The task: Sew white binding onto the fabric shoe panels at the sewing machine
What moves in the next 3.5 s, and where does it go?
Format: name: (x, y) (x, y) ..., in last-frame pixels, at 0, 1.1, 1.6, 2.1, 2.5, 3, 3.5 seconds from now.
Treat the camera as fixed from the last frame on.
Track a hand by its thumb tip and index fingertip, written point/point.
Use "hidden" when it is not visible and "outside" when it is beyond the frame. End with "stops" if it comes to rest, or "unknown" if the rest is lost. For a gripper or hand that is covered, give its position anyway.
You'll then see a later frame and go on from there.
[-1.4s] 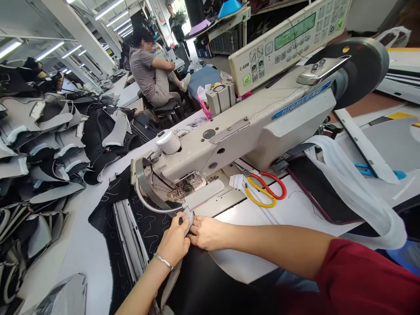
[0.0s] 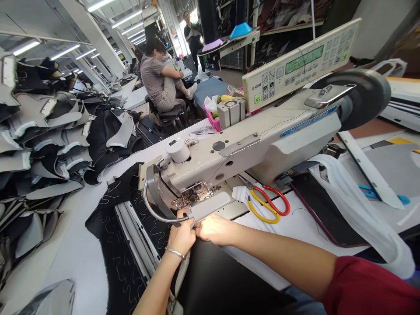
black fabric panel with grey edge: (217, 282) (202, 233) (217, 253) (251, 299) (251, 299) outside outside
long white strip with black edge: (369, 168) (369, 168) (334, 175) (293, 183) (269, 292) (279, 255) (204, 225)
right hand: (203, 233)/(206, 237) (240, 251)/(234, 258) unknown

